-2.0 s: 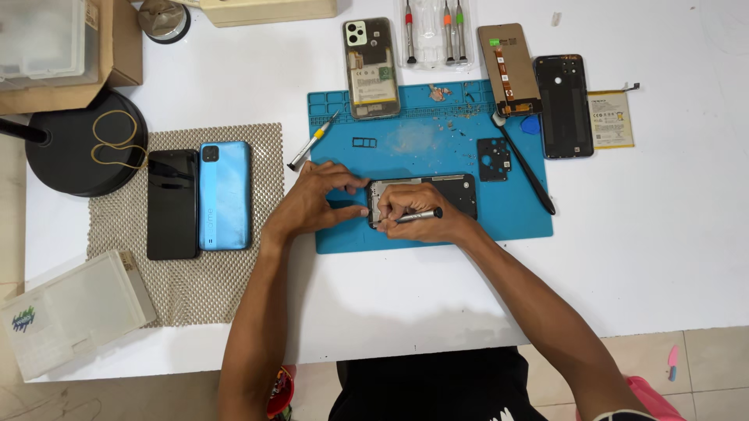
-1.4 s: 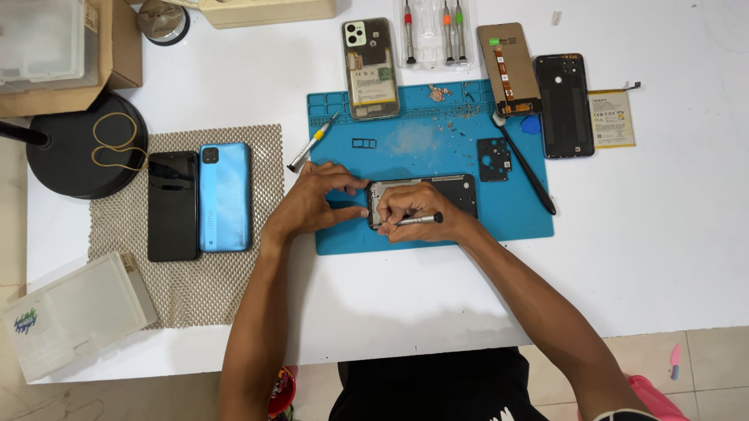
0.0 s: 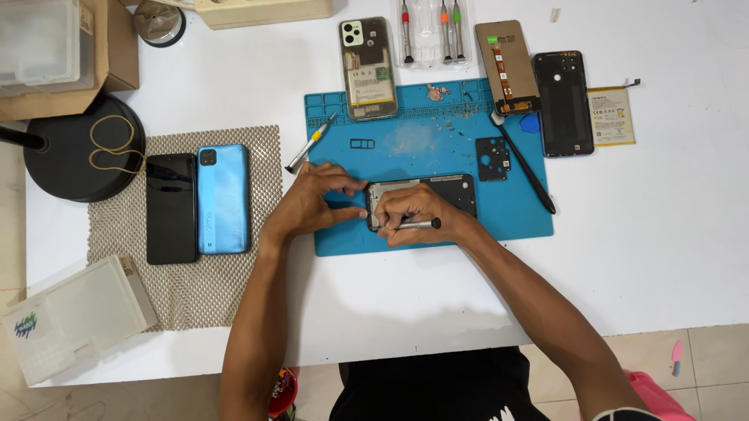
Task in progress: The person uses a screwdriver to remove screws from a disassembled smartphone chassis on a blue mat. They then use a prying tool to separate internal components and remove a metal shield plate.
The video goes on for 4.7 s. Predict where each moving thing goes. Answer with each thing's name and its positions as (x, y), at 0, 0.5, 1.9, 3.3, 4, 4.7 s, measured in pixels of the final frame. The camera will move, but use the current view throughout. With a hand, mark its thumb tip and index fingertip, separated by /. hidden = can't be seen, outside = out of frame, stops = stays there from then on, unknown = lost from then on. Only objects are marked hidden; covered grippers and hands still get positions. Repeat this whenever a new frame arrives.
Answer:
silver screwdriver with blue band: (412, 225) (415, 223) (413, 219) (411, 225) (412, 225) (420, 190)
left hand: (362, 220)/(364, 191) (363, 220)/(363, 191) (362, 220)/(364, 190) (362, 219)/(362, 193) (362, 220)/(362, 194) (361, 193)/(363, 162)
right hand: (385, 240)/(403, 230) (386, 237)/(402, 230) (386, 237)/(401, 230) (383, 240)/(400, 229) (384, 240)/(402, 229) (402, 190)/(413, 187)

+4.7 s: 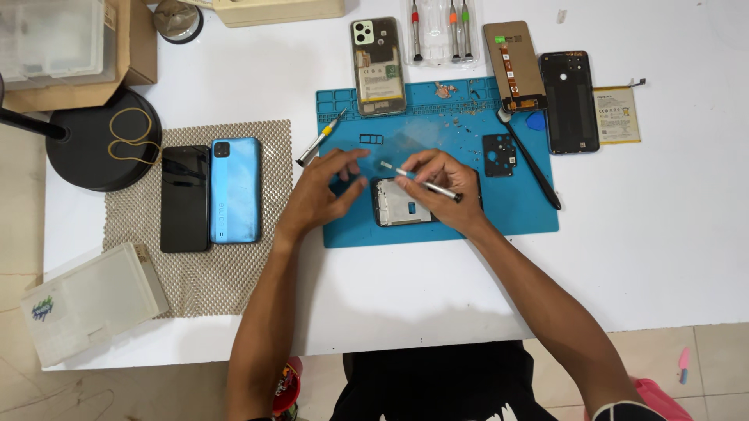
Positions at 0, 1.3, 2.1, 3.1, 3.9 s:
silver prying tool with yellow band: (320, 139) (320, 139) (320, 139) (320, 139) (346, 155)
left hand: (365, 186)/(367, 156) (368, 198)/(364, 189) (369, 200)/(364, 190) (342, 156)/(341, 143) (345, 167)/(344, 155)
right hand: (405, 183)/(416, 181) (386, 203)/(391, 167) (382, 210)/(390, 173) (380, 211)/(390, 174) (379, 238)/(391, 176)

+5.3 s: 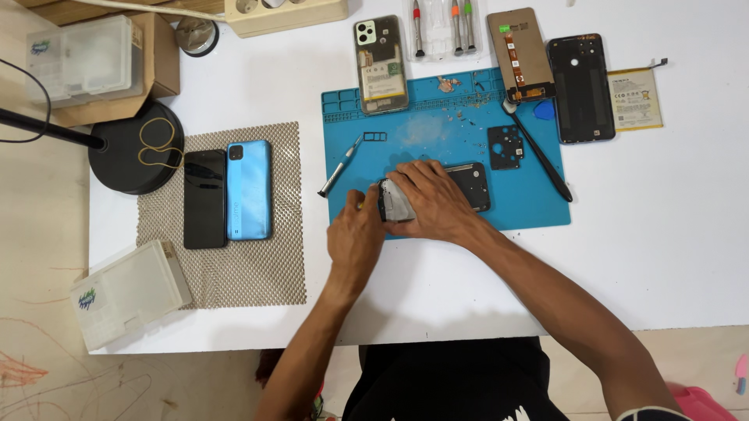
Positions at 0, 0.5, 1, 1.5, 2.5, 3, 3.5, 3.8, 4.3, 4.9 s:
left hand: (371, 210)/(371, 183) (364, 193)/(373, 177) (368, 194)/(382, 178) (360, 192)/(374, 178) (387, 189)/(404, 174) (399, 189)/(409, 176) (400, 187)/(412, 174) (395, 186)/(406, 176) (370, 185)/(376, 179) (400, 184)/(416, 173)
right hand: (385, 232)/(392, 175) (384, 237)/(392, 176) (385, 238)/(396, 168) (386, 238)/(399, 168) (406, 240)/(428, 169) (406, 240)/(428, 172) (405, 241)/(429, 172) (406, 240)/(431, 165) (452, 209)/(483, 166) (452, 213)/(486, 171)

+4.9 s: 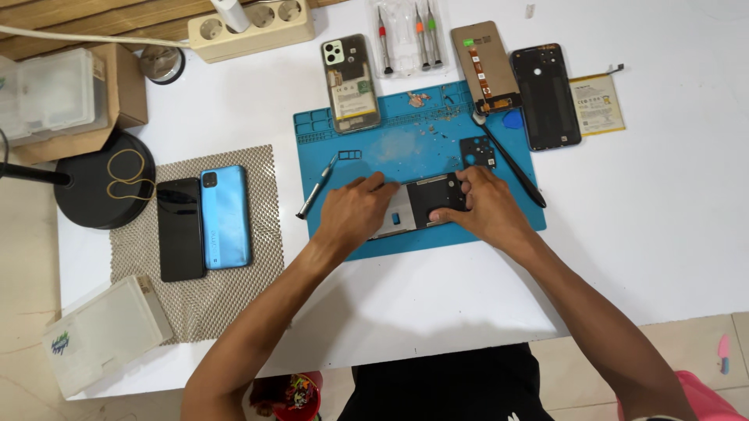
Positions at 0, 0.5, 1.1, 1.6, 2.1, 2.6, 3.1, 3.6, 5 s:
left hand: (377, 198)/(392, 186) (402, 191)/(415, 182) (417, 190)/(424, 180) (402, 196)/(412, 184) (400, 196)/(412, 184) (398, 197)/(408, 186) (411, 192)/(418, 183) (401, 198)/(410, 187) (334, 221)/(352, 199)

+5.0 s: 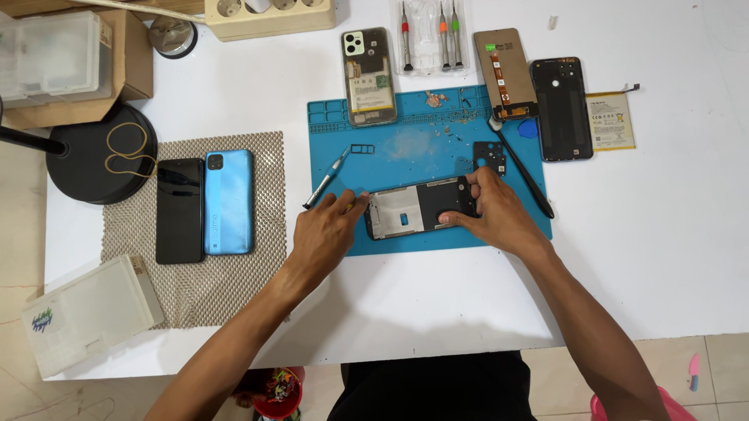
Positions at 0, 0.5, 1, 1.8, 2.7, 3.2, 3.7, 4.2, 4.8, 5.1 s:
left hand: (343, 215)/(363, 195) (353, 207)/(371, 196) (368, 204)/(382, 190) (381, 207)/(398, 187) (400, 203)/(415, 185) (417, 199)/(434, 184) (429, 200)/(442, 185) (442, 205)/(451, 185) (452, 216)/(456, 188) (452, 213)/(455, 189)

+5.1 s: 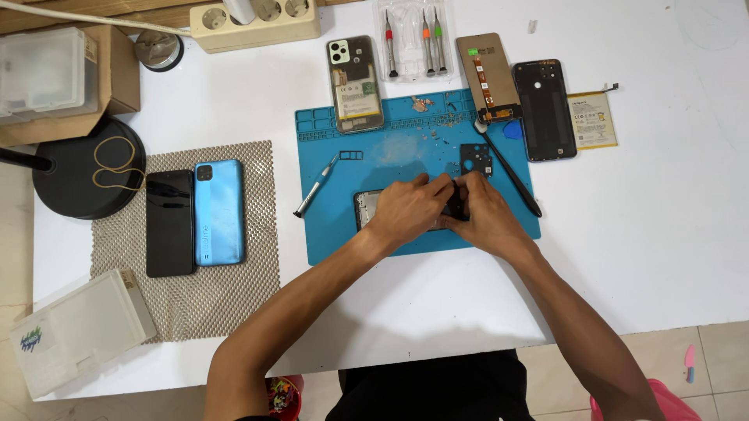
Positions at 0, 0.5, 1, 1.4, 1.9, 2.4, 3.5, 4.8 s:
left hand: (440, 214)/(442, 190) (439, 215)/(440, 199) (387, 199)/(399, 184) (342, 206)/(348, 197) (339, 206)/(342, 197) (342, 202)/(349, 191) (393, 197)/(401, 186) (434, 209)/(438, 198)

